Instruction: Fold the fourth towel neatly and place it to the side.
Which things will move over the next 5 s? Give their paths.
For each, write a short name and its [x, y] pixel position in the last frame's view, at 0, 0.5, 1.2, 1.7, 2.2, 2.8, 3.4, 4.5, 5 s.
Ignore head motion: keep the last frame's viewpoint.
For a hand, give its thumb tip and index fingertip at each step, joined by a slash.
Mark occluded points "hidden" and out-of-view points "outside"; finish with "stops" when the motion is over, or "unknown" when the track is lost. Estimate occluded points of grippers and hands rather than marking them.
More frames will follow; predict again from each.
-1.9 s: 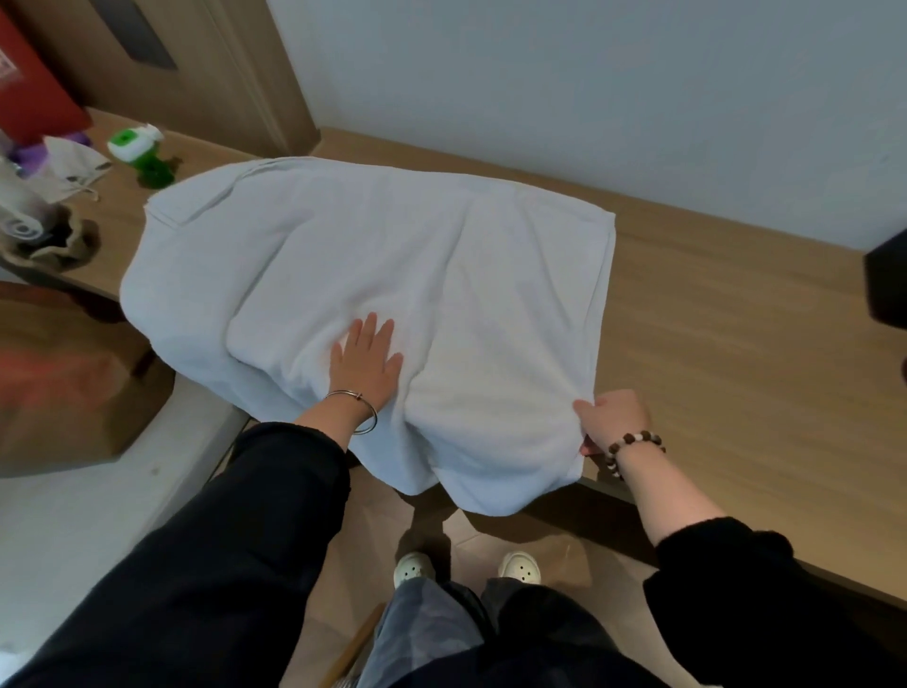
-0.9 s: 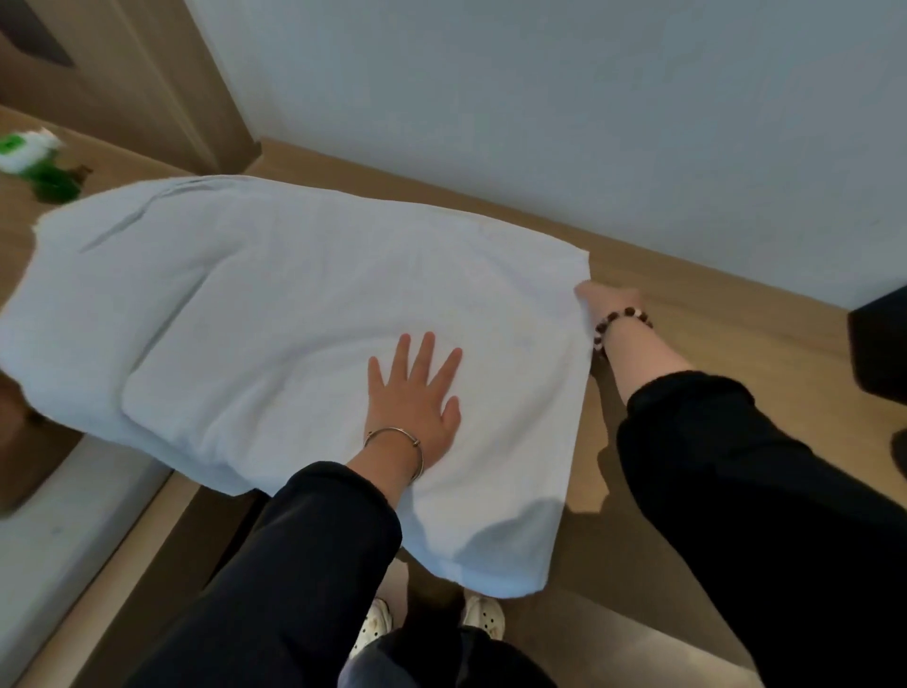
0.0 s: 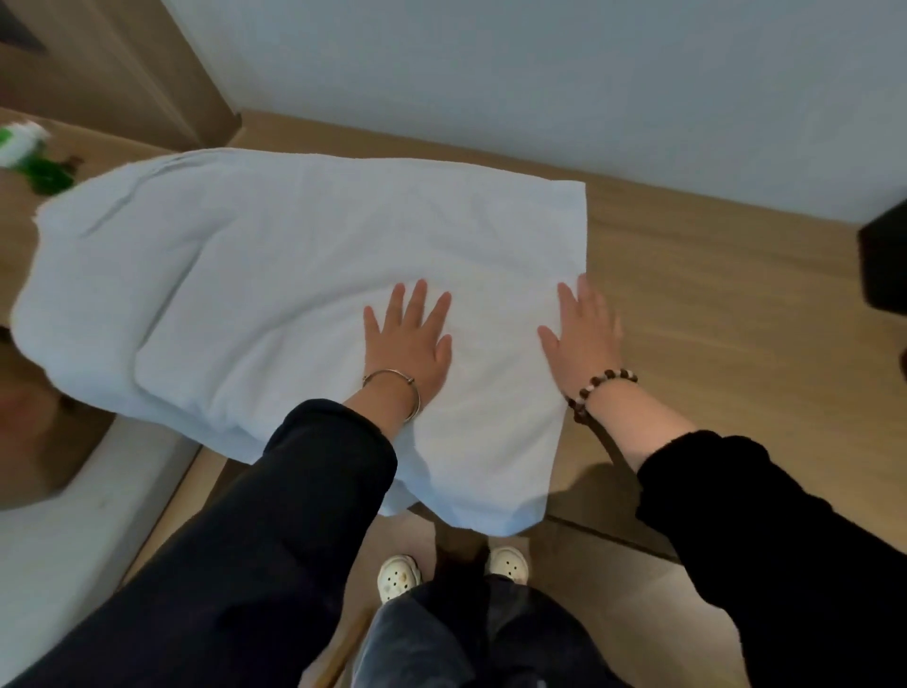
white towel: [323, 305] [311, 335] [305, 356] [305, 356] [310, 292] [310, 292] [310, 292] [310, 292] [359, 276]
left hand: [443, 334]/[441, 291] [459, 399]/[451, 351] [446, 383]/[448, 347] [463, 411]/[457, 353] [402, 342]/[403, 304] [407, 320]/[404, 273] [423, 319]/[419, 272] [241, 300]/[240, 257] [276, 296]/[287, 250]
right hand: [546, 321]/[565, 281] [526, 429]/[536, 456] [537, 434]/[534, 455] [560, 452]/[573, 473] [500, 358]/[505, 306] [493, 238]/[499, 205] [529, 260]/[539, 224] [299, 276]/[307, 239] [343, 256]/[356, 244]

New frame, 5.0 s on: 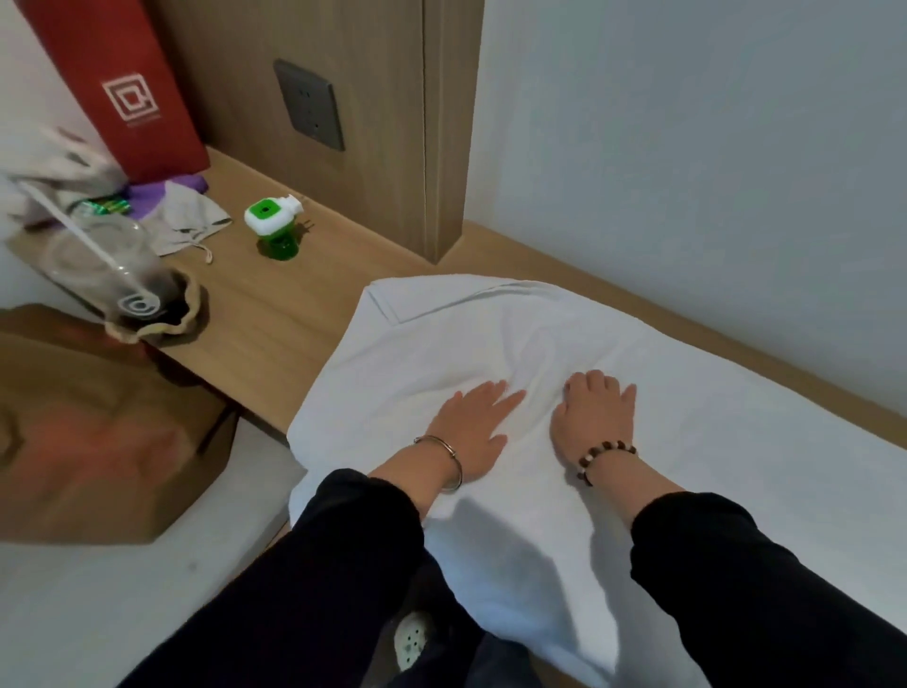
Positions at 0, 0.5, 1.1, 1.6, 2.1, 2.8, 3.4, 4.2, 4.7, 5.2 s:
white towel: [645, 461] [524, 423] [467, 378] [478, 390] [613, 459] [613, 459] [613, 459] [472, 401] [426, 457] [429, 445]
left hand: [501, 429]/[517, 384] [349, 378]/[313, 372] [309, 311]/[294, 313] [307, 307]/[299, 298] [393, 344]/[382, 307] [445, 391]/[443, 350] [463, 386]/[471, 348] [282, 437]/[275, 424] [256, 442]/[256, 444] [270, 435]/[249, 441]
right hand: [569, 401]/[572, 387] [449, 344]/[436, 290] [417, 226]/[410, 212] [397, 316]/[392, 286] [428, 301]/[426, 274] [512, 393]/[526, 357] [534, 402]/[548, 363] [348, 389]/[332, 365] [315, 374]/[300, 368] [301, 389]/[300, 377]

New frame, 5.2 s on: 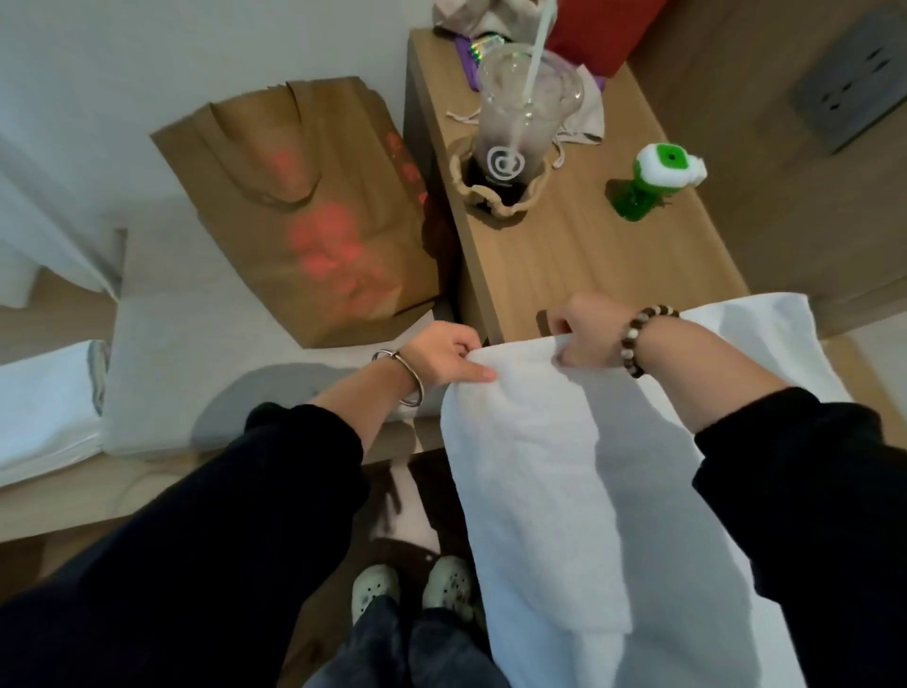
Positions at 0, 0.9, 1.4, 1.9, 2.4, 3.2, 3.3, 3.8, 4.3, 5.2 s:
white towel: [659, 546] [670, 534] [717, 540] [717, 540] [708, 540] [651, 536] [650, 554] outside outside outside
left hand: [494, 373]/[477, 364] [552, 341]/[567, 320] [628, 367]/[632, 311] [628, 363]/[634, 307] [591, 347]/[610, 305] [461, 400]/[443, 382] [464, 387]/[446, 373] [488, 508]/[494, 503] outside outside
right hand: [551, 355]/[562, 344] [652, 258]/[664, 255] [696, 343]/[699, 310] [695, 338]/[691, 303] [685, 327]/[682, 275] [595, 340]/[613, 321] [617, 330]/[627, 320] [847, 454]/[823, 413] outside outside

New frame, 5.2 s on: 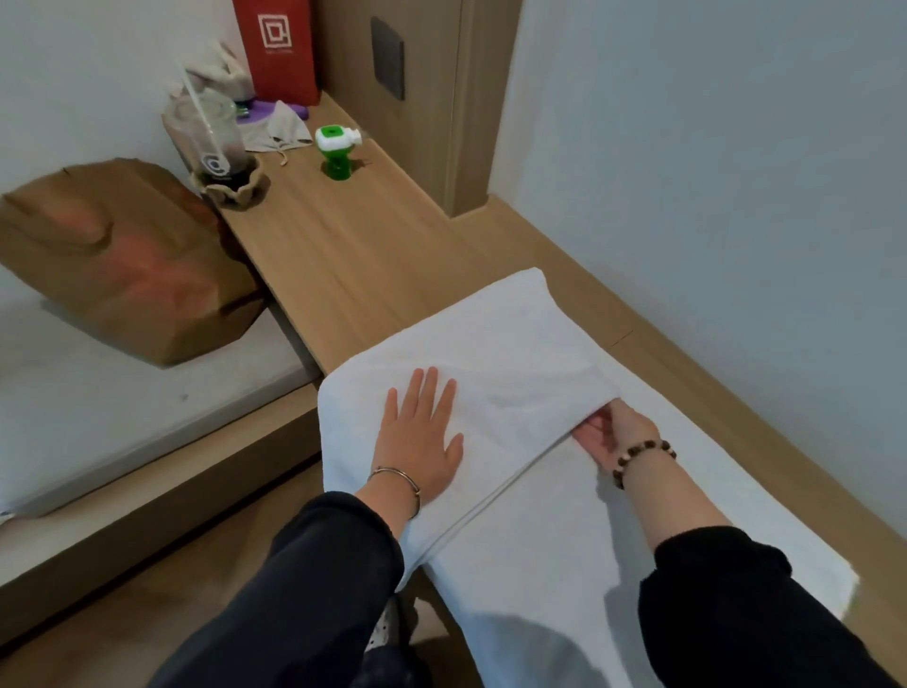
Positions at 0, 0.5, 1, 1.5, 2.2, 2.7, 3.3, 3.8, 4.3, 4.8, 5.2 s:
white towel: [546, 489] [545, 482] [507, 477] [469, 460] [433, 526] [536, 413] [532, 449] [551, 458] [545, 446] [532, 428] [538, 410]
left hand: [458, 427]/[447, 373] [459, 426]/[452, 374] [405, 406]/[395, 361] [350, 450]/[353, 419] [344, 335]/[315, 329] [547, 221]/[531, 197] [575, 339]/[594, 315] [604, 350]/[626, 330] [483, 335]/[489, 332] [442, 313]/[459, 296] [395, 278]/[400, 279]
right hand: [597, 396]/[582, 405] [623, 385]/[626, 365] [515, 396]/[525, 343] [390, 375]/[386, 371] [499, 381]/[505, 388] [677, 323]/[690, 304] [625, 395]/[657, 375] [638, 392]/[671, 375] [597, 427]/[597, 417] [573, 391]/[572, 393] [519, 367]/[510, 354]

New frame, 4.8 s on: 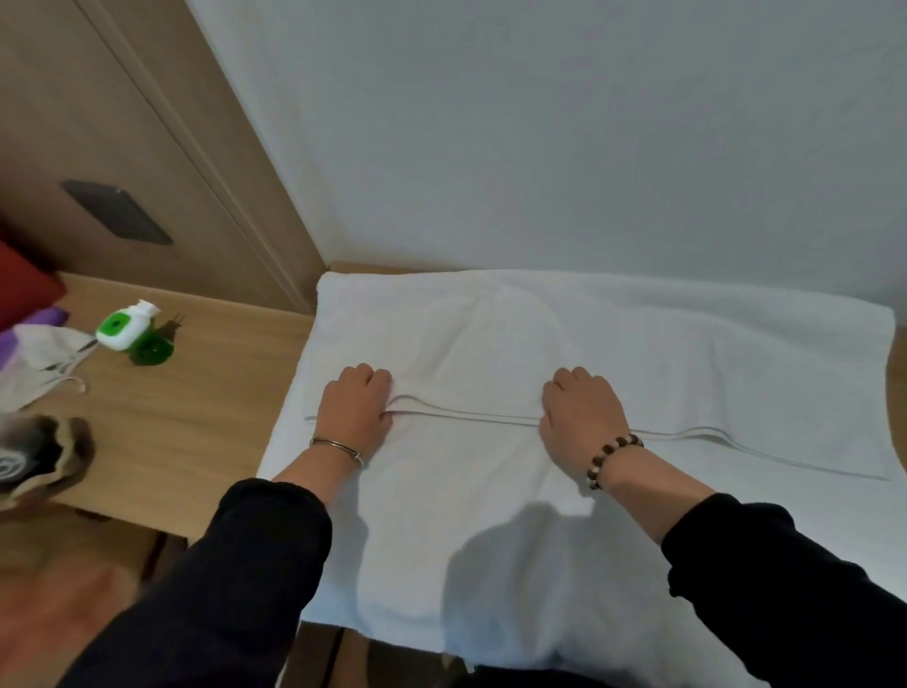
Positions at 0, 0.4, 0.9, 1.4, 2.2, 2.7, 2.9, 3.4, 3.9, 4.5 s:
white towel: [539, 461] [534, 443] [526, 426] [531, 458] [560, 469] [561, 460] [565, 459] [566, 455] [564, 464] [572, 497]
left hand: [376, 416]/[378, 389] [305, 422]/[311, 420] [297, 377]/[294, 392] [470, 414]/[465, 406] [571, 421]/[571, 415] [561, 437]/[567, 430] [558, 438]/[571, 429] [485, 417]/[489, 370] [448, 330]/[474, 311] [482, 543]/[484, 475]
right hand: [545, 402]/[543, 401] [482, 412]/[465, 405] [452, 404]/[455, 401] [545, 415]/[536, 412] [671, 430]/[662, 396] [752, 456]/[735, 426] [789, 447]/[770, 438] [670, 435]/[630, 382] [693, 342]/[666, 331] [642, 540]/[638, 470]

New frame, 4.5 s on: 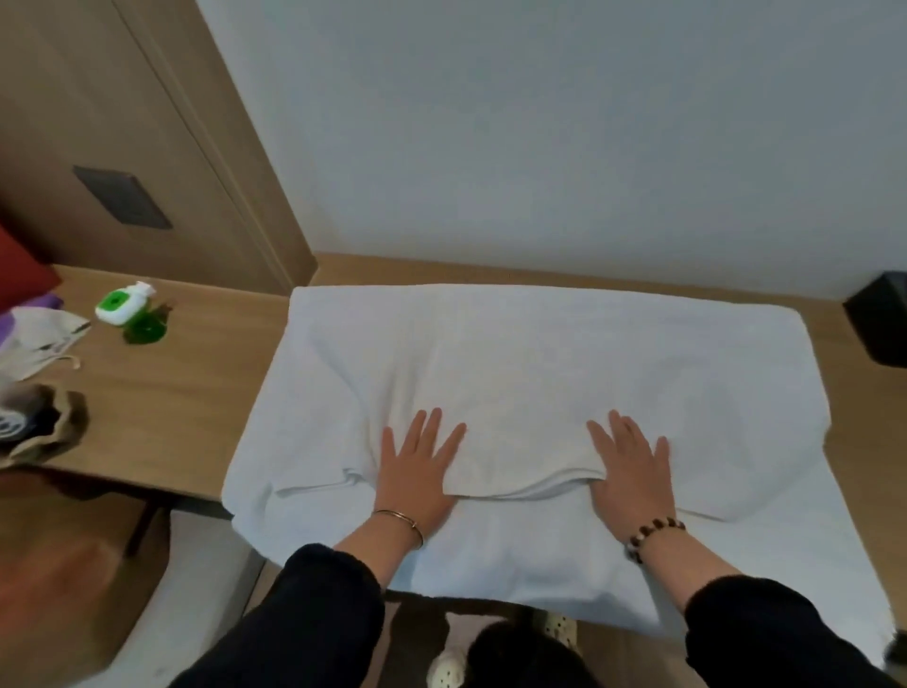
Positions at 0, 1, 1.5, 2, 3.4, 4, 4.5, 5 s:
white towel: [539, 440] [547, 378] [548, 407] [515, 397] [512, 404] [538, 396] [544, 408] [556, 379]
left hand: [461, 484]/[460, 418] [386, 343]/[401, 347] [341, 456]/[337, 409] [299, 406]/[306, 414] [579, 465]/[586, 415] [483, 425]/[518, 388] [491, 508]/[511, 464] [421, 455]/[417, 413]
right hand: [600, 476]/[595, 416] [670, 354]/[649, 346] [562, 454]/[521, 393] [468, 439]/[432, 402] [786, 456]/[762, 435] [691, 459]/[653, 413] [684, 532]/[646, 463] [576, 466]/[533, 404]

